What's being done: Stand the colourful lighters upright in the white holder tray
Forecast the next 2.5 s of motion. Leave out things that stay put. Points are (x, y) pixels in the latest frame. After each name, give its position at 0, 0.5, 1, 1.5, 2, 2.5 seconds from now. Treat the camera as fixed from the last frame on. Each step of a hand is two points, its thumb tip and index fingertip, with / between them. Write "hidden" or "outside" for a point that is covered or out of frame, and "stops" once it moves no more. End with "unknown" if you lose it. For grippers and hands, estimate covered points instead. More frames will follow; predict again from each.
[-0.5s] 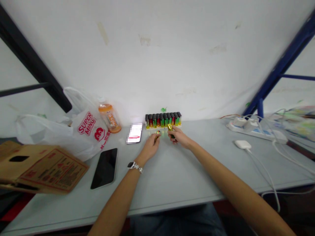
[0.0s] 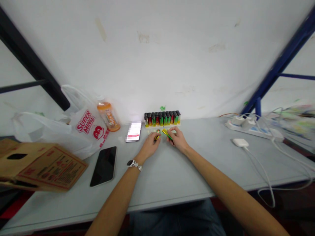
green lighter: (168, 136) (175, 136) (176, 134) (175, 133) (174, 134) (171, 134)
right hand: (167, 129)/(169, 132) (173, 125)/(172, 132) (171, 131)/(173, 138) (168, 130)/(173, 139) (169, 133)/(171, 139) (170, 130)/(170, 133)

